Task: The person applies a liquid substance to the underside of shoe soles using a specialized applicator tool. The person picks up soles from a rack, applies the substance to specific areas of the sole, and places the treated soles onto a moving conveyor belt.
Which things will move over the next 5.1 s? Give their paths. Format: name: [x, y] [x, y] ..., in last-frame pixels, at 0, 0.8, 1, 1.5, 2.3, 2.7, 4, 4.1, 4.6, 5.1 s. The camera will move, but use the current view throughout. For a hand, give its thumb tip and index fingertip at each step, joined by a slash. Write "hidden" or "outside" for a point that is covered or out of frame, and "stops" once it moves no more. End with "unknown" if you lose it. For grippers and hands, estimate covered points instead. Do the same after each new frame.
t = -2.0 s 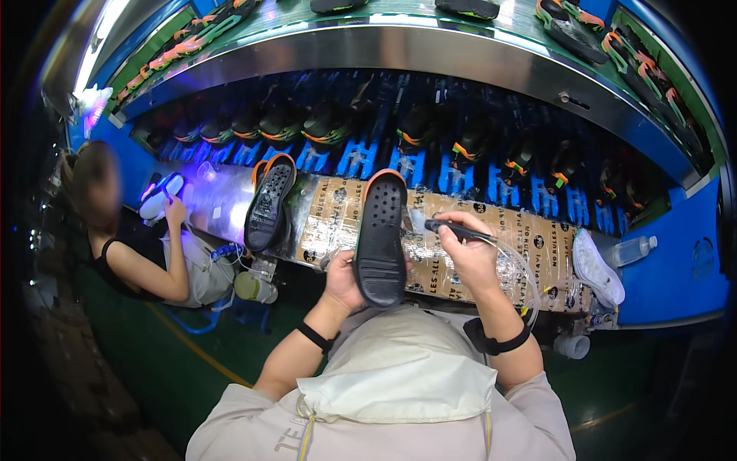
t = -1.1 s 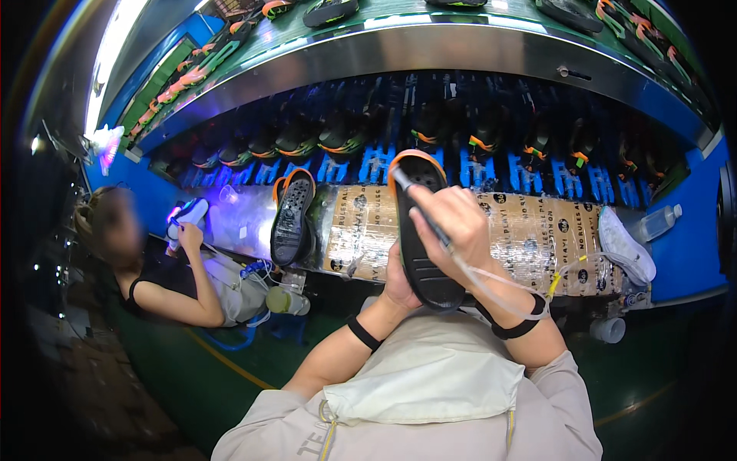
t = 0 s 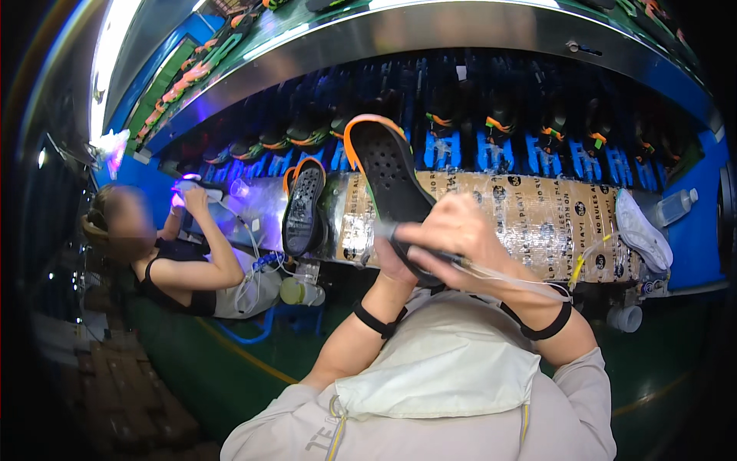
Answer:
black shoe sole with orange and green trim: [391, 194] [376, 182] [381, 181] [389, 189] [367, 174] [419, 148] [438, 162] [444, 158] [441, 172] [438, 222]
black applicator brush with feed tube: [428, 245] [436, 281] [436, 222] [420, 214] [435, 278] [459, 266] [448, 286] [455, 267] [454, 264] [472, 212]
left hand: [369, 211]/[411, 191] [340, 195]/[405, 171] [350, 198]/[406, 173] [358, 209]/[401, 189] [329, 191]/[407, 167] [365, 162]/[429, 158] [380, 168]/[426, 164] [382, 170]/[428, 165] [395, 178]/[433, 178] [406, 214]/[444, 212]
right hand: [418, 254]/[405, 235] [430, 283]/[416, 271] [424, 228]/[415, 207] [408, 233]/[397, 211] [432, 292]/[415, 277] [447, 279]/[433, 260] [444, 297]/[425, 281] [441, 285]/[425, 267] [449, 276]/[437, 258] [471, 215]/[460, 194]

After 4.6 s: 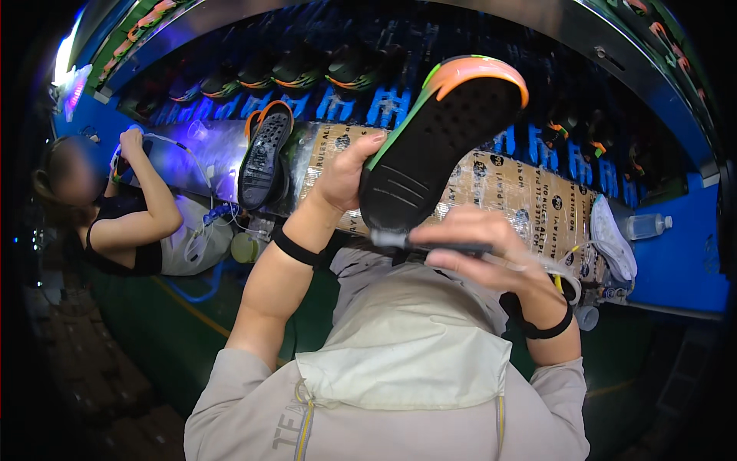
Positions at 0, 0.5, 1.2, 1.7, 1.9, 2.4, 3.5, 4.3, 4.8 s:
black shoe sole with orange and green trim: [435, 141] [418, 193] [361, 178] [319, 21] outside outside outside stops
black shoe sole with orange and green trim: hidden hidden hidden hidden hidden hidden outside [404, 186] [414, 194]
black applicator brush with feed tube: [438, 245] [460, 190] [471, 196] [495, 196] [492, 194] [485, 196] [484, 188] [466, 175] [453, 169]
left hand: [379, 137]/[422, 145] [382, 178]/[424, 183] [329, 182]/[378, 171] [228, 31]/outside outside outside [201, 6]/[173, 9] [352, 161]/[408, 151] [366, 167]/[421, 160]
right hand: [431, 258]/[420, 237] [457, 192]/[451, 168] [465, 204]/[462, 181] [491, 197]/[493, 183] [487, 196]/[490, 182] [479, 197]/[483, 182] [479, 190]/[481, 175] [457, 175]/[454, 160] [433, 168]/[433, 153]

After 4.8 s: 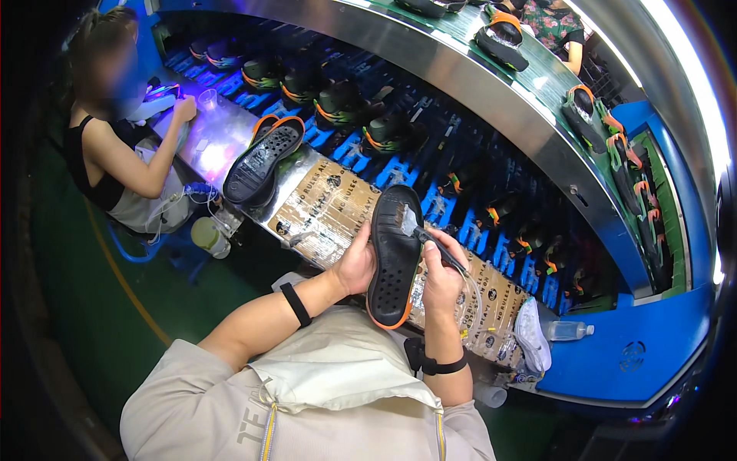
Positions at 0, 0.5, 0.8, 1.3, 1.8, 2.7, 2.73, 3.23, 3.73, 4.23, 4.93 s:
black shoe sole with orange and green trim: [394, 256] [392, 256] [386, 239] [381, 256] [363, 214] [416, 178] [423, 180] [437, 223] [340, 189] [354, 235] [373, 228]
black applicator brush with feed tube: [440, 249] [419, 244] [420, 294] [430, 240] [394, 274] [418, 260] [413, 263] [414, 261] [459, 261] [418, 235] [404, 258]
left hand: [364, 218]/[410, 230] [366, 220]/[403, 223] [359, 207]/[404, 219] [355, 214]/[397, 223] [334, 175]/[392, 193] [392, 120]/[440, 151] [401, 121]/[444, 154] [473, 189]/[440, 219] [299, 148]/[348, 170] [330, 229]/[369, 240] [347, 221]/[387, 229]
right hand: [426, 242]/[428, 230] [408, 243]/[412, 230] [409, 292]/[408, 278] [409, 247]/[410, 229] [379, 274]/[380, 256] [397, 282]/[395, 257] [394, 279]/[391, 255] [397, 275]/[389, 253] [446, 261]/[446, 247] [406, 228]/[406, 224] [390, 253]/[391, 243]

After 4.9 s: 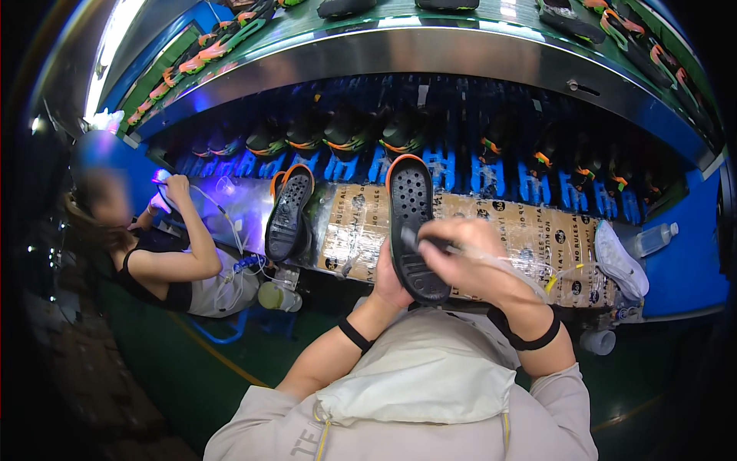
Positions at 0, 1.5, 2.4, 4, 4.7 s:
black shoe sole with orange and green trim: [415, 228] [374, 200] [348, 174] [444, 188] [440, 213]
black applicator brush with feed tube: [443, 247] [413, 274] [423, 268] [449, 275] [495, 263]
left hand: [388, 233]/[427, 223] [347, 216]/[398, 197] [310, 199]/[396, 177] [399, 165]/[433, 177] [408, 183]/[431, 197]
right hand: [426, 248]/[425, 237] [409, 279]/[392, 263] [416, 292]/[403, 269] [439, 294]/[424, 272] [486, 261]/[473, 244]

